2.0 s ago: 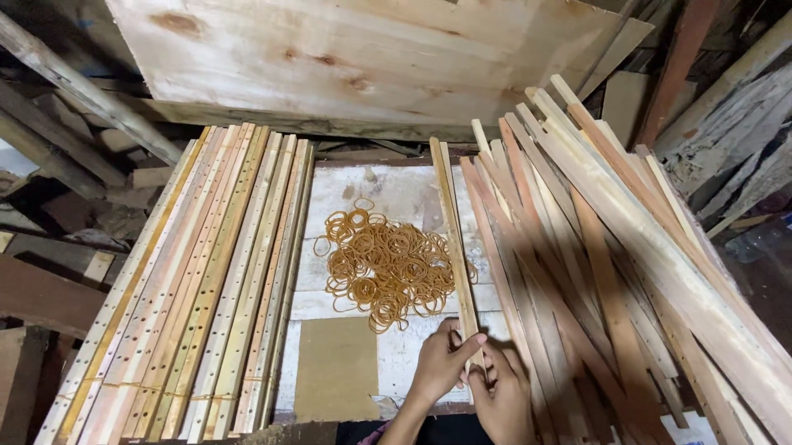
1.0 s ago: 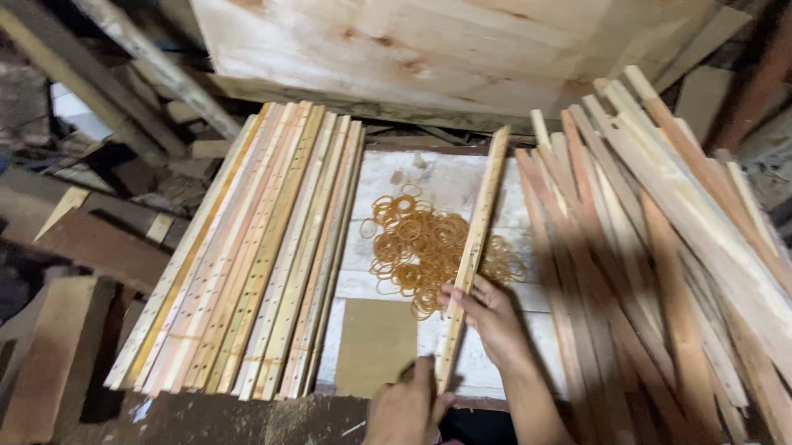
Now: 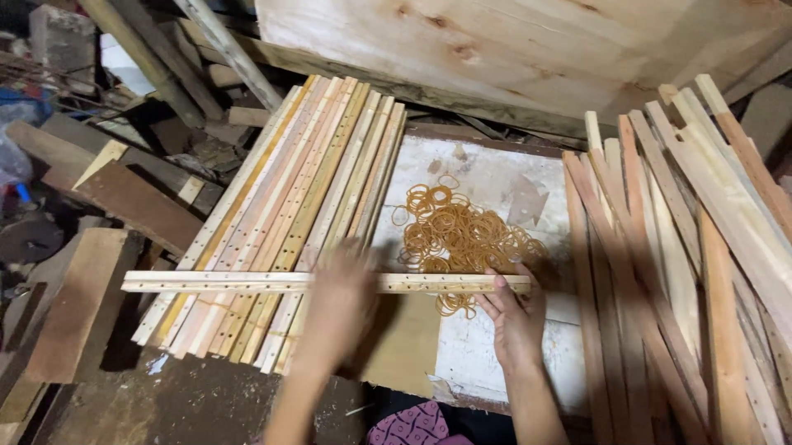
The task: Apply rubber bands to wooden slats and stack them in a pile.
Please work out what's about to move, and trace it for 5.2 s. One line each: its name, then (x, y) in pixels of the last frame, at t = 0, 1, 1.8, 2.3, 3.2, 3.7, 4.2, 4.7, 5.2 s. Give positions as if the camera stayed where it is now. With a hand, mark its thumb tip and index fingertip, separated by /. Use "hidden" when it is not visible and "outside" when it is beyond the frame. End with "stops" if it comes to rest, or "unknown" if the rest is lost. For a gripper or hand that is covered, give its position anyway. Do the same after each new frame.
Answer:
pair of pale wooden slats: (328, 283) (300, 295) (307, 296) (334, 302) (335, 308) (312, 308) (320, 315) (359, 251) (556, 329)
orange rubber band: hidden (520, 289) (534, 315) (517, 320) (508, 334) hidden hidden hidden (370, 432)
left hand: (362, 274)/(391, 236) (462, 319)/(456, 300) (466, 328)/(462, 312) (488, 333)/(495, 299) (486, 351)/(491, 307) (478, 374)/(474, 345) (470, 384)/(480, 365) (446, 343)/(415, 310) (475, 385)/(472, 359)
right hand: (503, 283)/(516, 267) (519, 289)/(524, 284) (529, 311)/(536, 290) (499, 336)/(500, 299) (507, 348)/(514, 330) (485, 388)/(485, 343) (482, 401)/(476, 359) (469, 398)/(461, 398) (545, 338)/(544, 292)

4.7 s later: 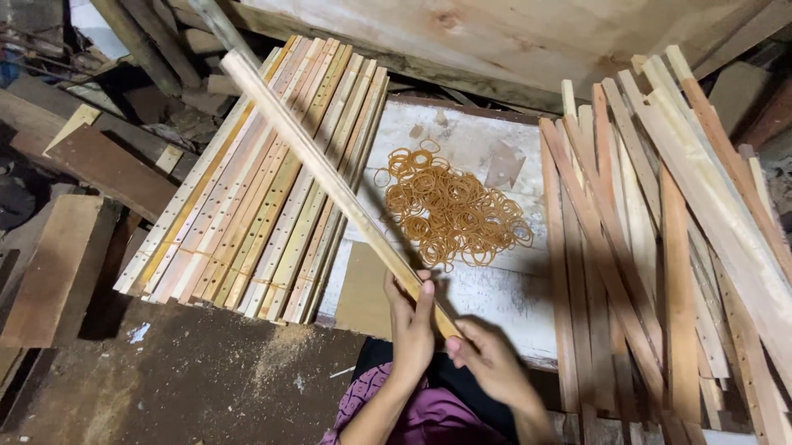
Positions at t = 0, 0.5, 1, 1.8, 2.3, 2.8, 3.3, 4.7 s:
pair of pale wooden slats: (346, 201) (529, 266) (330, 245) (286, 247) (291, 245) (289, 248) (327, 248) (302, 270)
orange rubber band: hidden (357, 362) (148, 225) (148, 213) (154, 209) (152, 211) (180, 215) (172, 202)
orange rubber band: hidden hidden hidden (457, 267) (474, 263) (510, 280) (471, 313) hidden
left hand: (429, 284)/(400, 258) (455, 317)/(452, 296) (224, 273)/(257, 226) (437, 295)/(429, 276) (474, 265)/(466, 261) (468, 312)/(460, 268) (482, 289)/(482, 258) (440, 356)/(437, 329)
right hand: (449, 340)/(442, 341) (520, 276)/(520, 239) (505, 264)/(499, 251) (460, 271)/(461, 268) (479, 271)/(477, 263) (508, 287)/(513, 276) (450, 325)/(451, 322) (446, 375)/(440, 365)

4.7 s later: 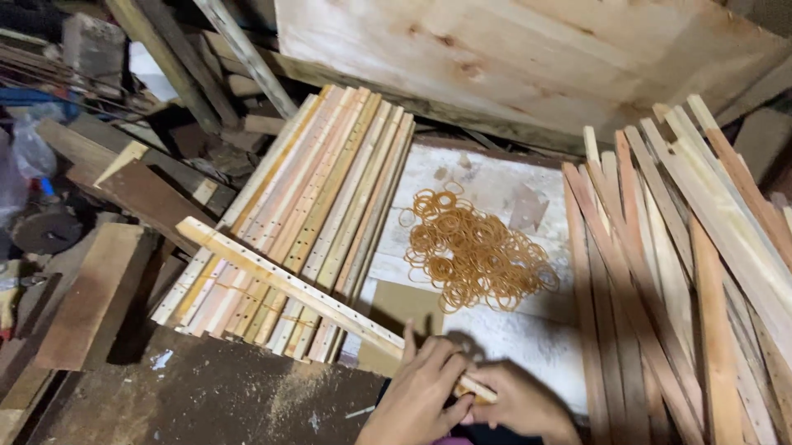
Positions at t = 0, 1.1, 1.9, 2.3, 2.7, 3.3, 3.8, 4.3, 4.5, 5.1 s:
pair of pale wooden slats: (328, 307) (386, 231) (396, 227) stops
pair of pinkish wooden slats: (642, 290) (642, 290) (642, 290) (642, 290) (642, 290) (663, 308) (658, 310) (658, 313) (673, 313) (641, 304)
heap of rubber bands: (474, 250) (474, 250) (489, 248) (494, 260) (512, 244) (507, 259) (507, 259) (492, 259) stops
left hand: (467, 403)/(464, 373) (369, 367)/(346, 340) (415, 292)/(412, 261) (435, 296)/(426, 258) (487, 305)/(473, 266) (650, 349)/(639, 331) (592, 333)/(602, 317) (552, 288)/(560, 258) (619, 331)/(615, 314) (620, 339)/(612, 321)
right hand: (470, 421)/(465, 410) (361, 311)/(391, 278) (422, 217)/(418, 203) (433, 235)/(431, 220) (478, 253)/(474, 239) (651, 357)/(677, 331) (662, 360)/(669, 332) (649, 360)/(666, 335) (664, 364)/(679, 343) (626, 366)/(650, 343)

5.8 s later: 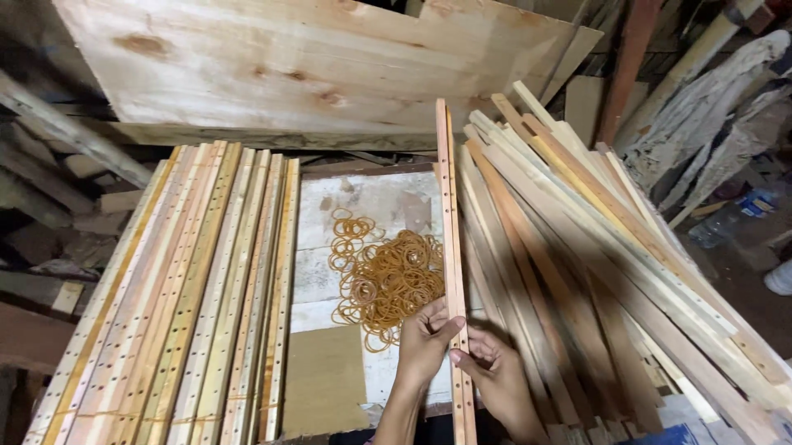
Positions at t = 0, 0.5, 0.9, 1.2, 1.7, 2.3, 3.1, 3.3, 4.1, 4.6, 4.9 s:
pair of pinkish wooden slats: (453, 266) (473, 271) (390, 338) (279, 314) (265, 334) (259, 343) (252, 350) (251, 347) (270, 341) (266, 357) (266, 357)
orange rubber band: hidden hidden hidden hidden hidden hidden (434, 275) (449, 276) (408, 356) (445, 330) (440, 335)
left hand: (460, 325)/(454, 302) (404, 364)/(417, 335) (359, 373)/(368, 343) (265, 322)/(275, 309) (375, 320)/(366, 279) (409, 322)/(399, 305) (410, 335)/(406, 316) (415, 328)/(403, 311) (404, 321)/(414, 291) (425, 345)/(419, 306) (419, 352)/(408, 321)
right hand: (453, 357)/(459, 333) (465, 284)/(457, 254) (505, 260)/(492, 260) (465, 265)/(447, 246) (429, 290)/(445, 258) (428, 311)/(438, 286) (437, 281)/(438, 282) (450, 275)/(460, 281) (392, 403)/(396, 384) (464, 334)/(467, 307) (452, 354)/(454, 318)

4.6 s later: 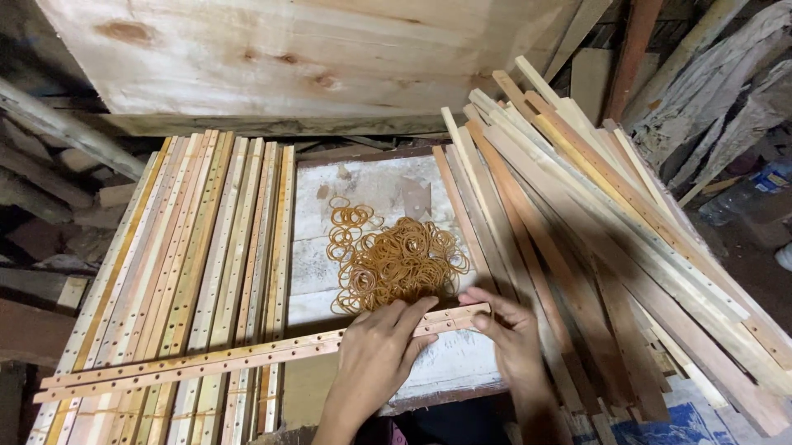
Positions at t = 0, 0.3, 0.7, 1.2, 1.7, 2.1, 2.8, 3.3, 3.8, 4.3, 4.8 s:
pair of pinkish wooden slats: (272, 352) (273, 352) (262, 359) (268, 357) (275, 354) (305, 279) (393, 281) (388, 306) (250, 318) (221, 329) (233, 329)
orange rubber band: (453, 318) (449, 323) (452, 332) (453, 329) hidden hidden hidden outside (70, 358) (59, 337) (75, 334)
left hand: (433, 335)/(427, 295) (428, 341)/(415, 310) (424, 349)/(416, 326) (418, 346)/(414, 324) (409, 392)/(403, 413) (385, 327)/(376, 313) (429, 343)/(412, 322) (328, 367)/(336, 324) (205, 348)/(214, 323) (366, 326)/(362, 303) (394, 332)/(377, 297)
right hand: (473, 322)/(476, 293) (461, 342)/(462, 306) (441, 358)/(439, 315) (456, 347)/(446, 311) (440, 379)/(437, 353) (435, 406)/(421, 380) (448, 323)/(435, 319) (452, 241)/(446, 219) (442, 275)/(444, 253) (445, 291)/(439, 288) (423, 273)/(425, 264)

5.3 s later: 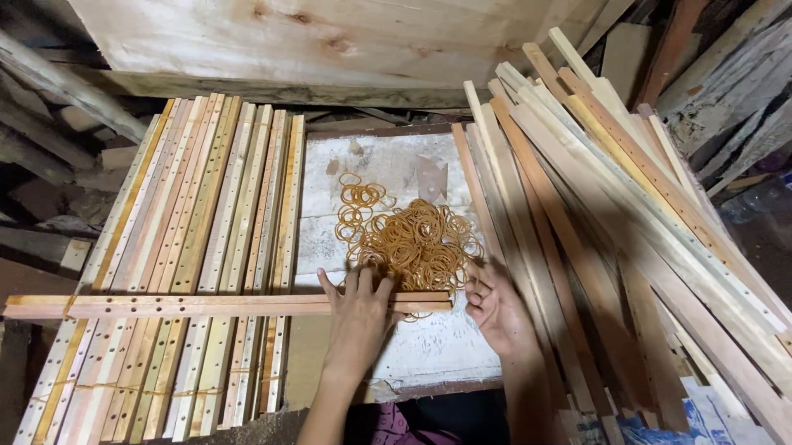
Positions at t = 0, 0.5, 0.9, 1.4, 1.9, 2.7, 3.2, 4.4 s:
pair of pinkish wooden slats: (229, 305) (248, 302) (273, 292) (275, 308) (277, 313) (299, 240) (344, 248) (297, 240)
orange rubber band: (471, 278) (468, 295) (419, 302) (432, 310) (442, 322) (408, 335) hidden hidden
left hand: (400, 313)/(387, 282) (406, 314)/(393, 291) (409, 294)/(426, 264) (424, 323)/(419, 294) (411, 329)/(410, 309) (401, 353)/(383, 296) (366, 342)/(362, 315) (371, 339)/(358, 327)
right hand: (490, 270)/(466, 265) (458, 315)/(462, 276) (404, 336)/(412, 309) (494, 322)/(478, 280) (458, 336)/(459, 308) (414, 364)/(407, 327) (372, 352)/(369, 309) (381, 356)/(388, 315)

